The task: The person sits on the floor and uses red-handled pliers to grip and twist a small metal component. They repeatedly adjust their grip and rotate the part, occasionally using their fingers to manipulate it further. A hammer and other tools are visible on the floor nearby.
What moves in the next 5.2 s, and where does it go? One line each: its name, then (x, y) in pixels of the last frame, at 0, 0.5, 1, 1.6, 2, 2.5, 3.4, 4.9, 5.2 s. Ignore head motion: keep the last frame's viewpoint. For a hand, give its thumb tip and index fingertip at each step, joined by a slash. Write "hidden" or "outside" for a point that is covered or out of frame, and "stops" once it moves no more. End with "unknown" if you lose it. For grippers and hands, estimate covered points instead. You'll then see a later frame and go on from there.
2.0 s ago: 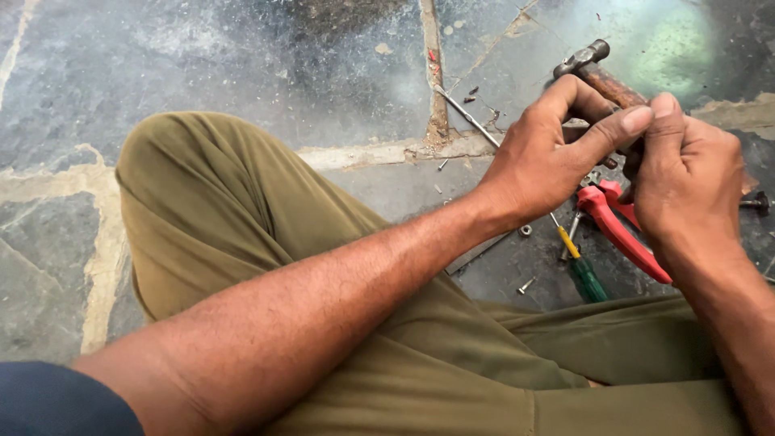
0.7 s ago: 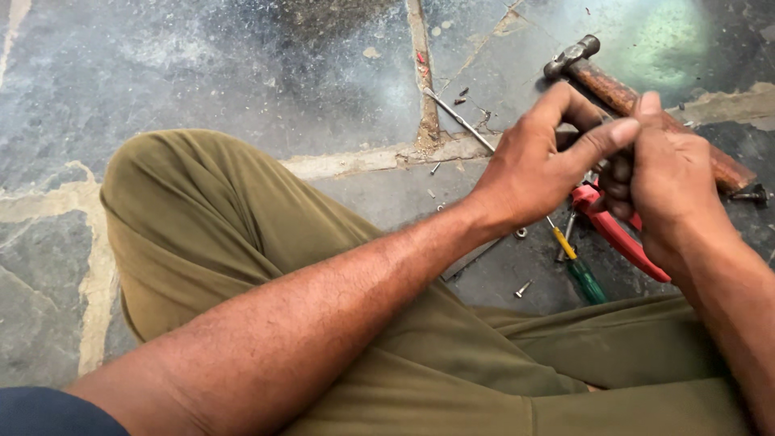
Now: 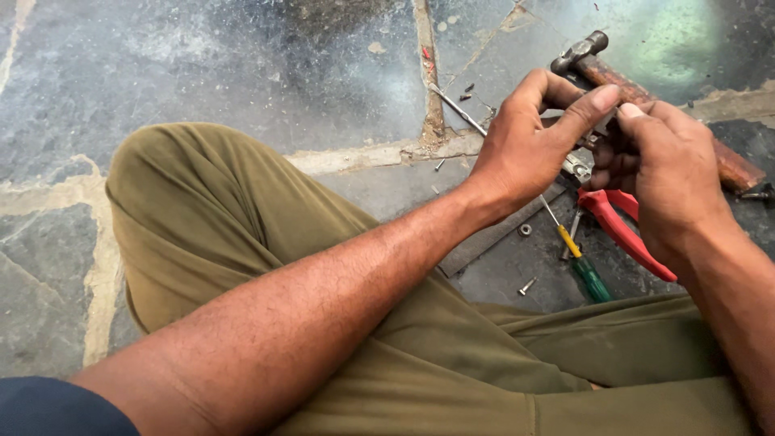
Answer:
small black metal component: (602, 127) (609, 141) (593, 125) (594, 119) (580, 112) (580, 120) (575, 120) (556, 119) (557, 119)
left hand: (617, 93)/(582, 109) (628, 110)/(591, 119) (602, 94)/(585, 108) (599, 80)/(580, 102) (585, 70)/(570, 90) (588, 80)/(571, 99) (586, 84)/(560, 107) (590, 122)/(559, 93) (586, 121)/(562, 90)
right hand: (637, 120)/(614, 133) (638, 94)/(637, 151) (623, 105)/(615, 121) (667, 75)/(620, 113) (614, 106)/(610, 101) (614, 113)/(607, 114) (600, 115)/(591, 113) (590, 120)/(583, 116) (582, 126)/(576, 123)

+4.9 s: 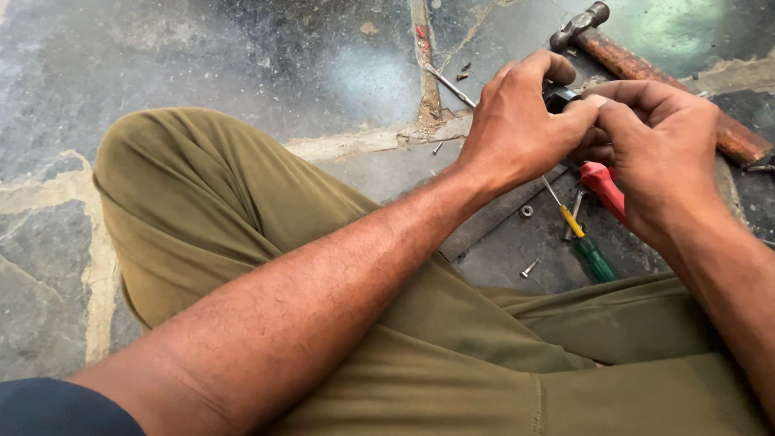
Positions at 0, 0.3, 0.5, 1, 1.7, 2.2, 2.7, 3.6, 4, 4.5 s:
small black metal component: (561, 99) (562, 100) (562, 102) (576, 101) (576, 96) (578, 93) (585, 97) (581, 99) stops
left hand: (596, 101)/(564, 72) (592, 101)/(566, 69) (583, 105)/(566, 73) (586, 60)/(563, 86) (587, 58)/(568, 80) (587, 56)/(571, 75) (593, 63)/(575, 81) (597, 64)/(577, 82) stops
right hand: (597, 99)/(589, 96) (588, 105)/(582, 103) (596, 101)/(587, 95) (609, 91)/(596, 92) (593, 100)/(596, 99) (600, 96)/(590, 101) (605, 99)/(594, 108) (604, 98)/(592, 112) stops

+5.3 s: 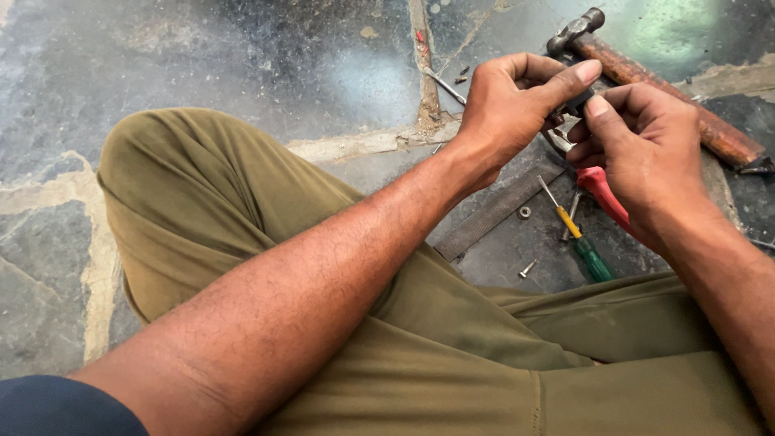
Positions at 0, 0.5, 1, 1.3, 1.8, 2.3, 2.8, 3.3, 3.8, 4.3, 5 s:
right hand: (594, 100)/(583, 111) (595, 98)/(578, 107) (587, 108)/(590, 112) (593, 95)/(586, 133) (590, 100)/(589, 110) (602, 88)/(585, 108) (600, 88)/(578, 123) (582, 103)/(580, 109) (610, 91)/(583, 115) (599, 95)/(581, 119) (591, 95)/(577, 110)

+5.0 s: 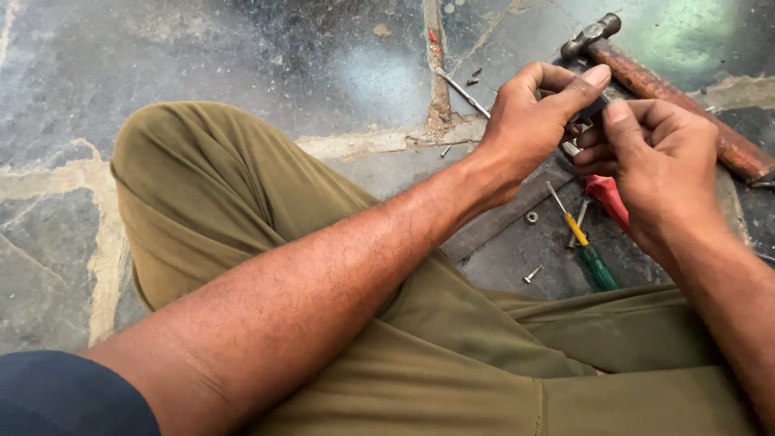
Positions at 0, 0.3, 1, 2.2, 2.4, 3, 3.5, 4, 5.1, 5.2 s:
small black metal component: (591, 109) (587, 104) (591, 108) (589, 113) (588, 106) (591, 111) (582, 112) (577, 118) (583, 109) (580, 103)
left hand: (602, 74)/(582, 92) (597, 66)/(578, 85) (601, 72)/(579, 90) (599, 76)/(578, 98) (597, 68)/(579, 90) (605, 73)/(584, 91) (591, 72)/(573, 95) (589, 73)/(569, 100) (589, 64)/(575, 90) (584, 59)/(571, 88)
right hand: (613, 101)/(597, 114) (607, 113)/(595, 112) (605, 110)/(602, 115) (610, 110)/(596, 119) (605, 111)/(602, 114) (620, 105)/(613, 122) (600, 112)/(591, 122) (588, 126)/(589, 126) (608, 99)/(598, 124) (601, 100)/(593, 117)

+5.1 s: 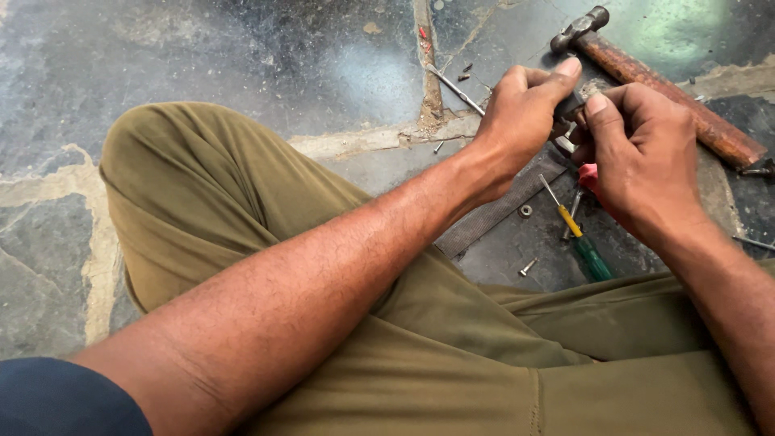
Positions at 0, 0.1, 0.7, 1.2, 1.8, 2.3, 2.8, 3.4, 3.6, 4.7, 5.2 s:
left hand: (573, 61)/(562, 87) (569, 55)/(557, 85) (579, 59)/(561, 84) (576, 55)/(559, 84) (578, 60)/(561, 84) (566, 57)/(552, 86) (588, 69)/(564, 92) stops
right hand: (593, 95)/(585, 120) (586, 96)/(579, 114) (586, 107)/(590, 114) (581, 106)/(576, 111) (581, 106)/(582, 115) (594, 100)/(610, 89) (599, 103)/(603, 96) (591, 107)/(589, 103) (593, 104)/(588, 103) (597, 100)/(591, 111) (597, 103)/(592, 112)

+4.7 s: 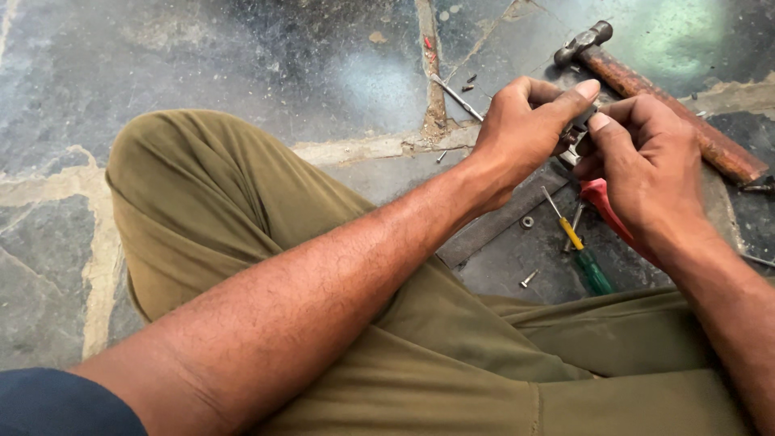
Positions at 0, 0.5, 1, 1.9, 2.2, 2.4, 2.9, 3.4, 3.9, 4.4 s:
small black metal component: (581, 119) (582, 122) (576, 126) (572, 131) (567, 136) (568, 134) stops
right hand: (599, 117)/(593, 127) (599, 120)/(593, 128) (592, 125)/(587, 135) (589, 129)/(583, 136) (578, 134)/(573, 136) (586, 135)/(585, 131) (593, 128)/(590, 139) (592, 124)/(590, 134) (589, 129)/(586, 141) (586, 132)/(584, 144)

